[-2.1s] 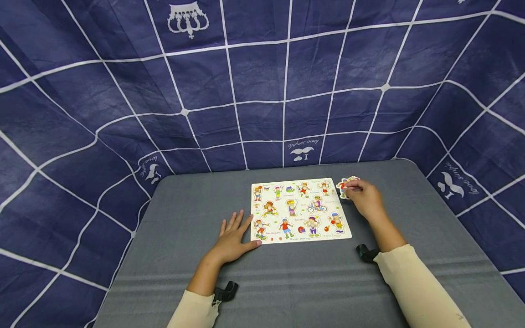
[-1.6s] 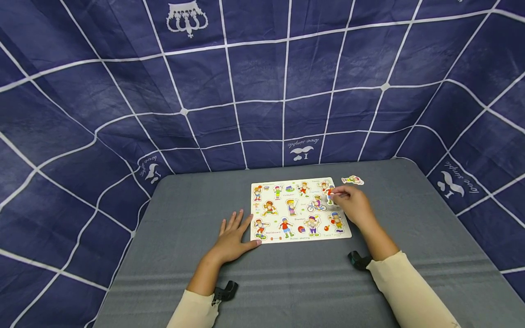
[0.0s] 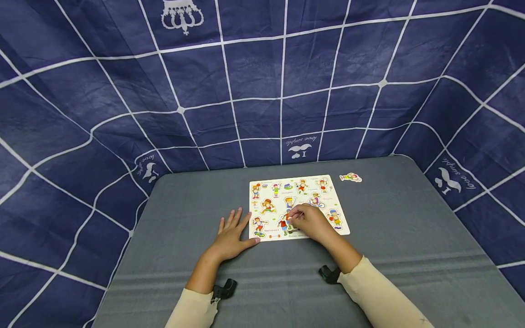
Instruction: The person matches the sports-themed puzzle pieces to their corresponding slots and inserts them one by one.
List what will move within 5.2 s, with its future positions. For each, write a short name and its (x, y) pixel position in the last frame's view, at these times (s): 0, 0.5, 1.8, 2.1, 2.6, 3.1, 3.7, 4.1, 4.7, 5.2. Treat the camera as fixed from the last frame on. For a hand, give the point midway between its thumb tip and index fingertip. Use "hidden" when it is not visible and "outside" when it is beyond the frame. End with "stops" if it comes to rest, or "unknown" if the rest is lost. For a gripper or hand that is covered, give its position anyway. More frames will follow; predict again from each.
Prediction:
right hand: (287, 222) (281, 228) (281, 227) (281, 220) (286, 210) (292, 200) (309, 189) (320, 184) (338, 177) (346, 179)

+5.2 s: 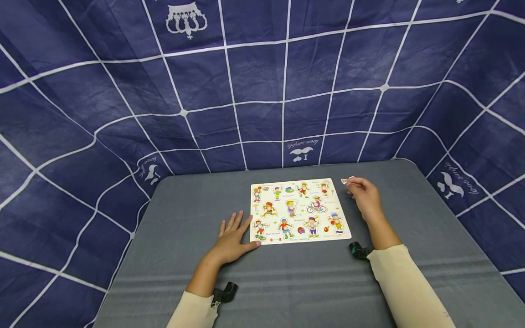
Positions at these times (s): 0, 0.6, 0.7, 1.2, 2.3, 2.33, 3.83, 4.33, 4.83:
puzzle piece of child in green shirt: (351, 180) (351, 180) (351, 180) (350, 180) (349, 180) (349, 180) (334, 175) (322, 174) (309, 175)
right hand: (348, 182) (352, 178) (353, 178) (352, 179) (352, 182) (352, 182) (337, 174) (324, 174) (310, 175)

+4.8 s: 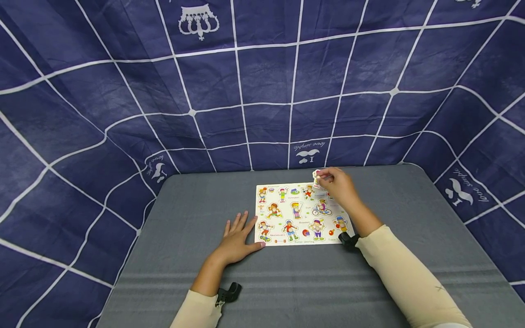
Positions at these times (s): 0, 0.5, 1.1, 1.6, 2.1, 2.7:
puzzle piece of child in green shirt: (317, 178) (308, 181) (298, 182) (287, 188) (282, 193) (282, 193)
right hand: (317, 178) (307, 181) (296, 183) (285, 188) (281, 194) (281, 196)

